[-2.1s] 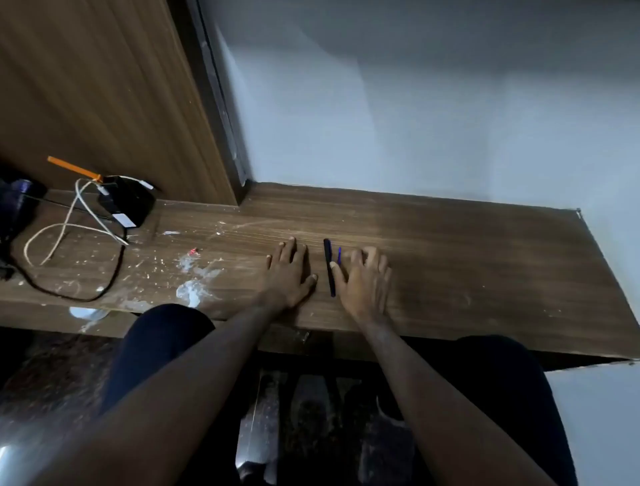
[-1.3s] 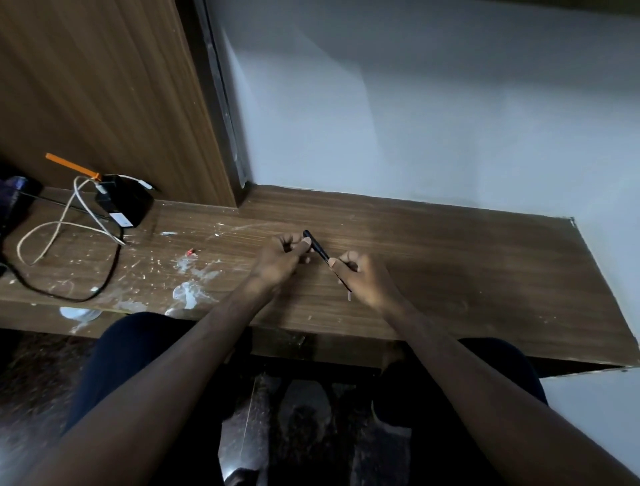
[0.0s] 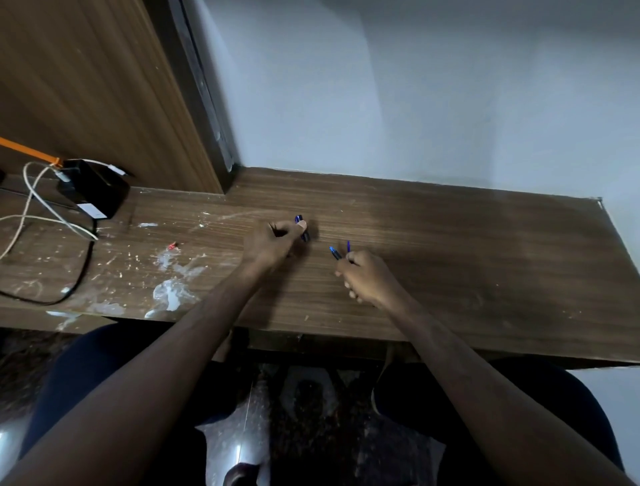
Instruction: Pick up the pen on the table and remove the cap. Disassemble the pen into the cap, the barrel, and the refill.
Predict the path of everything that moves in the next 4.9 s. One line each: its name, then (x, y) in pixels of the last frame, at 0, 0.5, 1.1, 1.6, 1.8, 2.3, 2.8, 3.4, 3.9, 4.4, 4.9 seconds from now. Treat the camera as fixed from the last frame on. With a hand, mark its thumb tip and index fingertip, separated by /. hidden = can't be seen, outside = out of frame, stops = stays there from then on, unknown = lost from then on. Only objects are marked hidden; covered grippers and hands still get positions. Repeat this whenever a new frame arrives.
black pen barrel: (349, 267) (344, 277) (337, 283) (332, 269) (337, 274) (341, 273) (337, 271) (364, 299) (348, 292) (365, 292) (380, 291)
black pen cap with blue clip: (302, 226) hidden hidden hidden hidden hidden hidden (296, 248) hidden hidden hidden
pen grip section with blue tip: (335, 253) (326, 237) (329, 238) (321, 230) (322, 231) (323, 229) (321, 231) (302, 232) (301, 236) (299, 216) (305, 234)
black and clear pen refill: hidden hidden hidden hidden hidden hidden hidden (319, 249) (323, 252) (325, 249) (331, 243)
left hand: (305, 222)/(304, 237) (314, 226)/(328, 240) (331, 235)/(335, 235) (323, 223)/(329, 224) (324, 223)/(330, 225) (323, 222)/(329, 224) (324, 224)/(329, 224) (296, 214)/(306, 218) (330, 245)/(317, 248) (323, 220)/(305, 225) (312, 236)/(315, 247)
right hand: (342, 264)/(341, 279) (334, 254)/(317, 257) (318, 266)/(336, 261) (331, 254)/(318, 256) (319, 260)/(326, 254) (320, 248)/(328, 248) (329, 238)/(316, 252) (331, 259)/(321, 268) (324, 262)/(319, 266) (351, 282)/(356, 293) (368, 257)/(363, 249)

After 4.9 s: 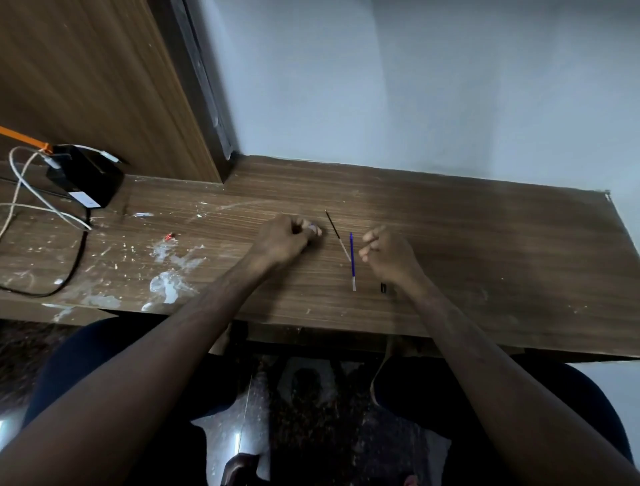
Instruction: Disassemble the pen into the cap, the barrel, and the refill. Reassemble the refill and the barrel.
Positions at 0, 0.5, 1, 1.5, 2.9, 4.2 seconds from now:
black pen barrel: (383, 285) (364, 264) (364, 253) (364, 253) (335, 242) (343, 240)
pen grip section with blue tip: (307, 225) (313, 244) (319, 262) (319, 262) (319, 262) (309, 203)
blue pen refill: (352, 261) (352, 261) (357, 261) (355, 261) (308, 206) (339, 222)
left hand: (315, 228)/(317, 239) (325, 253)/(313, 255) (315, 250)/(305, 251) (331, 251)/(324, 261) (307, 196)/(303, 205) (308, 204)/(308, 205)
right hand: (372, 250)/(366, 242) (361, 256)/(370, 235) (349, 279)/(358, 273) (344, 276)/(358, 278) (337, 254)/(341, 250) (343, 251)/(350, 248)

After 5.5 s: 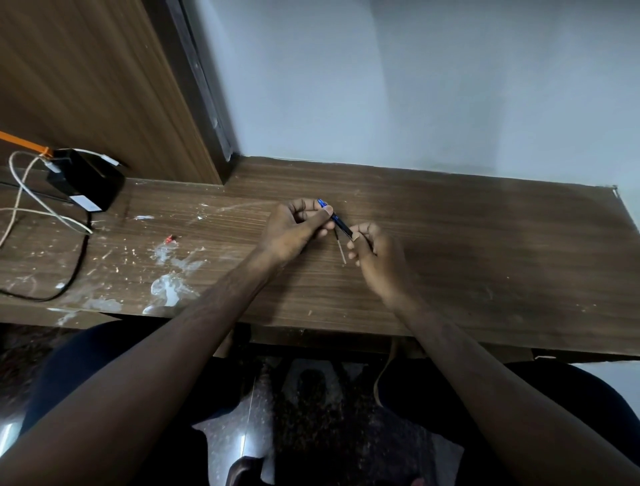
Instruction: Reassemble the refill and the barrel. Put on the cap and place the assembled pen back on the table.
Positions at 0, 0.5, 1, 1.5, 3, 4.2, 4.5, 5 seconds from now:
black pen barrel: (348, 233) (355, 237) (352, 238) (352, 239) (350, 253) (346, 260) (348, 265) (345, 269)
black pen cap with blue clip: hidden hidden hidden hidden hidden (303, 201) (308, 205) (326, 222)
pen grip section with blue tip: (328, 210) (331, 212) (332, 213) (333, 214) (327, 210) (325, 228) (324, 227) hidden
left hand: (328, 211)/(328, 215) (330, 215)/(329, 217) (331, 217)/(331, 220) (333, 217)/(334, 220) (324, 207)/(330, 209) (303, 203)/(299, 192) (309, 207)/(305, 197) (332, 217)/(325, 211)
right hand: (358, 234)/(349, 234) (347, 229)/(349, 233) (347, 227)/(346, 236) (355, 222)/(343, 238) (340, 231)/(327, 235) (333, 246)/(334, 241) stops

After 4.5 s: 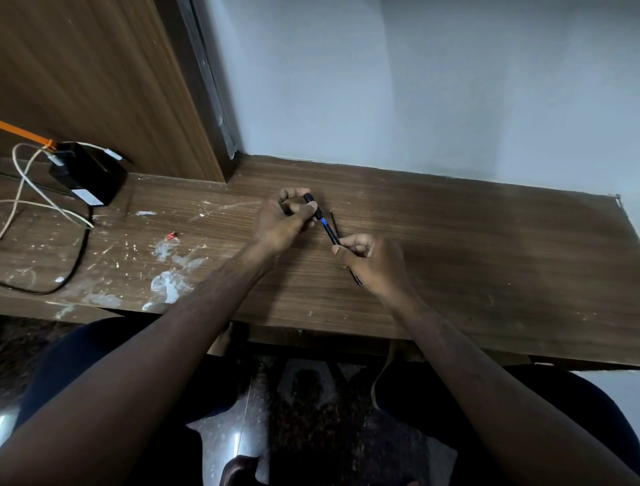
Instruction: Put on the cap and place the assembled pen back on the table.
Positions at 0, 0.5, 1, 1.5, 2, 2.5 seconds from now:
black pen barrel: (350, 267) (347, 271) (348, 268) (335, 259) (308, 258) (310, 255)
black pen cap with blue clip: (312, 205) (329, 223) (333, 217) (331, 209) (313, 221) (312, 220)
black and clear pen refill: (335, 225) hidden hidden hidden (337, 238) (335, 244)
left hand: (312, 208)/(308, 198) (336, 219)/(328, 212) (335, 218)/(330, 205) (340, 225)/(332, 235) (320, 235)/(309, 236) (301, 221)/(299, 223)
right hand: (336, 246)/(337, 243) (336, 248)/(339, 243) (336, 241)/(339, 238) (325, 242)/(339, 234) (338, 255)/(340, 257) (341, 240)/(347, 240)

